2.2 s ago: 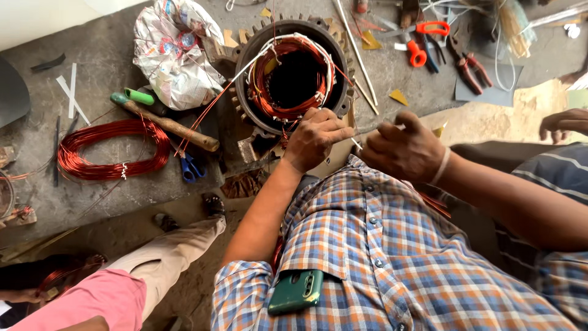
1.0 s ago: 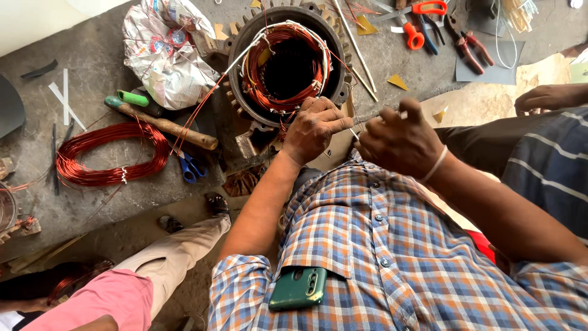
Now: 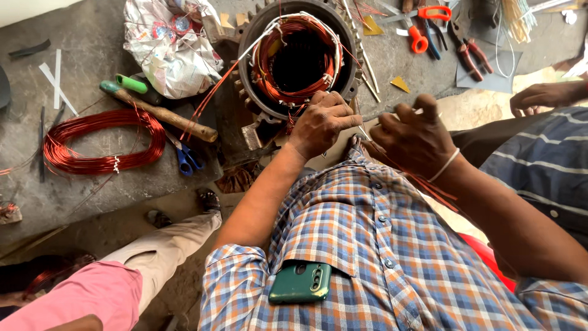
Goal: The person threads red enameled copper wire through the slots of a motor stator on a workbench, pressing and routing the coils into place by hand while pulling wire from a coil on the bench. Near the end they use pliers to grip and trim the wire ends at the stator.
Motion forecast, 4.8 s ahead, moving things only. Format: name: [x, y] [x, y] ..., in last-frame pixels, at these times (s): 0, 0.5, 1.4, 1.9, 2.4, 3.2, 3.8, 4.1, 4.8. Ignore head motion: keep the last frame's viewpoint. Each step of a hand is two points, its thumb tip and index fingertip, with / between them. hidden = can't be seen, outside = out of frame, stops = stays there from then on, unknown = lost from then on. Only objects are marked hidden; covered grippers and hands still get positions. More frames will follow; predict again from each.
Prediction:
thin metal scraper blade: [432, 118] hidden hidden [419, 174] [420, 175] [421, 177] [428, 173] [387, 125] hidden
copper lead wire with short white sleeve: [367, 137] [362, 133] [372, 119] [377, 112] [380, 111] [373, 112] [380, 115] [367, 111] [355, 110]
left hand: [349, 119]/[360, 120] [345, 120]/[359, 121] [337, 114]/[356, 109] [354, 113]/[369, 102] [358, 113]/[370, 102] [356, 116]/[366, 108] [366, 117]/[373, 105] [359, 111]/[359, 107] [341, 112]/[343, 108]
right hand: [374, 143]/[393, 145] [375, 147]/[386, 145] [397, 154]/[401, 128] [392, 128]/[376, 109] [401, 118]/[388, 108] [398, 116]/[384, 109] [405, 135]/[402, 108] [375, 134]/[374, 109] [360, 134]/[357, 116]

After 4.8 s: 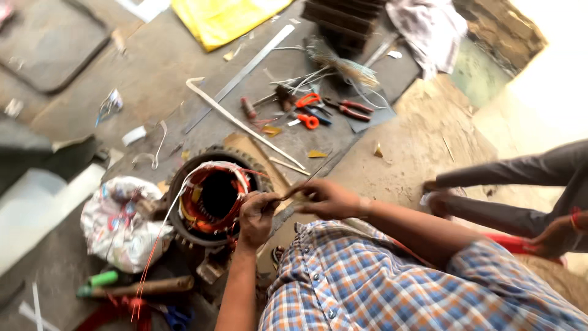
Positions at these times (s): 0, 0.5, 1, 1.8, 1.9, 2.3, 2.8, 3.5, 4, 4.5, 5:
thin metal scraper blade: hidden hidden hidden [312, 184] [305, 192] [329, 161] [365, 226] [370, 224] [326, 147] [278, 146] [316, 156]
copper lead wire with short white sleeve: [287, 195] [276, 204] [303, 204] [294, 227] [291, 227] [298, 221] [293, 204] [299, 203] [295, 206] [287, 204] [294, 213]
left hand: [279, 201]/[279, 198] [273, 204]/[276, 202] [289, 212]/[287, 208] [287, 229]/[284, 225] [287, 228]/[285, 224] [283, 222]/[282, 219] [288, 209]/[284, 210] [287, 212]/[286, 210] [286, 210]/[287, 209] [285, 206]/[283, 200] [288, 213]/[286, 209]
right hand: [298, 211]/[290, 199] [291, 217]/[282, 203] [317, 197]/[314, 194] [308, 232]/[303, 221] [311, 224]/[302, 222] [321, 225]/[321, 210] [317, 203]/[299, 196] [332, 194]/[318, 187] [304, 189]/[297, 189] [284, 208]/[289, 193] [297, 217]/[310, 206]

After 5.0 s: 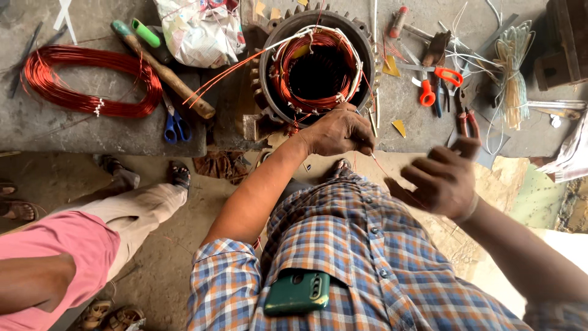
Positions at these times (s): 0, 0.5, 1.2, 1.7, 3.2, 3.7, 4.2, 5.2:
thin metal scraper blade: [470, 145] [431, 168] [400, 202] [434, 163] [426, 215] hidden hidden hidden
copper lead wire with short white sleeve: [379, 164] [374, 138] [377, 137] [387, 139] [379, 165] [375, 163] [371, 161] [384, 163]
left hand: [368, 157]/[369, 152] [361, 138]/[365, 140] [369, 138]/[366, 136] [375, 137]/[373, 134] [368, 162]/[366, 158] [366, 161]/[365, 157] [363, 161]/[365, 157] [372, 159]/[372, 156]
right hand: [383, 170]/[405, 174] [410, 167]/[409, 152] [375, 157]/[368, 139] [421, 159]/[413, 135] [421, 176]/[417, 162] [373, 177]/[378, 152] [372, 181]/[375, 165] [408, 167]/[390, 148]

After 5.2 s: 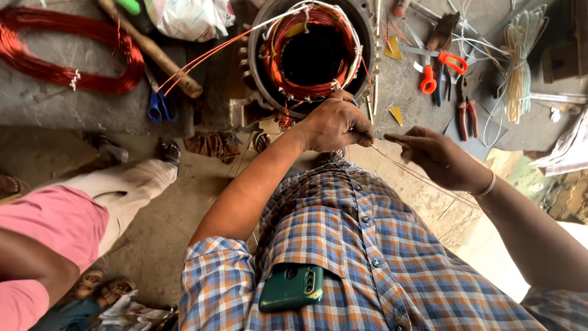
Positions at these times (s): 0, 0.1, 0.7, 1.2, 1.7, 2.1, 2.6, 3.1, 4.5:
thin metal scraper blade: hidden hidden [472, 110] [459, 97] [468, 114] [457, 105] [464, 104] [460, 145] [387, 204]
copper lead wire with short white sleeve: [380, 153] [380, 152] [384, 153] [377, 149] [373, 150] [373, 146] [376, 150] [375, 156] [368, 138]
left hand: [368, 148]/[368, 144] [370, 147]/[370, 144] [371, 146]/[371, 145] [368, 146]/[371, 142] [364, 144]/[364, 142] [364, 143]/[364, 141] [365, 141]/[366, 140] [364, 149]/[367, 145] [367, 137]/[364, 131]
right hand: [403, 158]/[387, 137] [405, 146]/[397, 137] [392, 152]/[405, 143] [378, 146]/[391, 147] [371, 153]/[398, 154] [377, 145]/[390, 147] [387, 144]/[399, 146] [371, 166]/[390, 162] [385, 146]/[374, 136]

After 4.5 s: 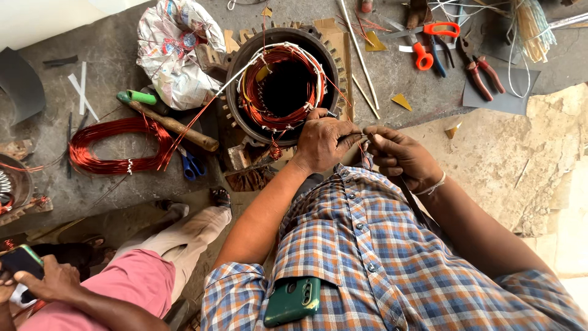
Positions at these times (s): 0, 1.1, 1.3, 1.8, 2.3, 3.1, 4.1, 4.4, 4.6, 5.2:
thin metal scraper blade: [407, 193] hidden hidden [436, 190] [426, 190] hidden [412, 98] [460, 104] [389, 157] [410, 167]
copper lead wire with short white sleeve: [366, 135] [360, 128] [357, 131] [373, 126] [373, 131] [371, 148] [362, 148] [370, 154] [373, 149] [368, 158]
left hand: [362, 136]/[358, 130] [356, 128]/[358, 129] [358, 129]/[360, 127] [366, 129]/[364, 125] [366, 132]/[363, 130] [356, 148]/[357, 147] [348, 147]/[367, 136] [349, 145]/[366, 143] [350, 148]/[358, 146] [345, 149]/[350, 147]
right hand: [385, 137]/[373, 131] [378, 142]/[375, 130] [376, 147]/[370, 131] [409, 143]/[397, 120] [403, 127]/[399, 126] [391, 149]/[385, 145] [367, 153]/[370, 148] [400, 170]/[412, 150] [370, 170]/[378, 152] [386, 170]/[399, 165]

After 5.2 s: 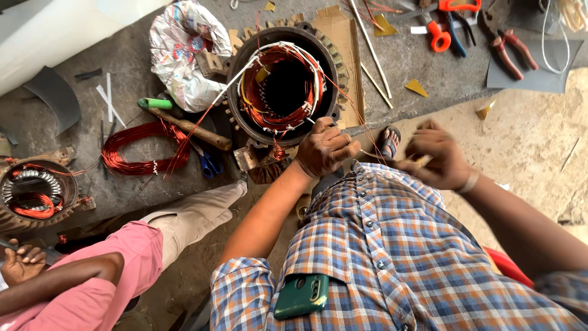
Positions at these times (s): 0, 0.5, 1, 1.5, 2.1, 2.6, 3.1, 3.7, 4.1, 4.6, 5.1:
thin metal scraper blade: [423, 161] hidden hidden hidden hidden hidden [395, 43] [408, 39] [413, 37] [406, 39] [383, 37]
copper lead wire with short white sleeve: [372, 155] [365, 122] [361, 120] [347, 116] stops
copper lead wire with long white sleeve: [202, 118] [202, 118] [202, 118] [191, 122] [324, 15] outside outside outside outside outside outside
left hand: [353, 145]/[357, 143] [354, 121]/[351, 121] [357, 121]/[350, 119] [262, 103]/[243, 90] [330, 10]/[333, 8] [320, 14]/[321, 3] [315, 29]/[318, 16] [318, 26]/[322, 13] stops
right hand: [396, 165]/[410, 160] [387, 141]/[373, 116] [409, 102]/[398, 95] [481, 91]/[472, 81] [443, 45]/[441, 13] [402, 17]/outside [336, 19]/[321, 13] outside outside [352, 1]/[338, 1] [346, 9]/[334, 6]

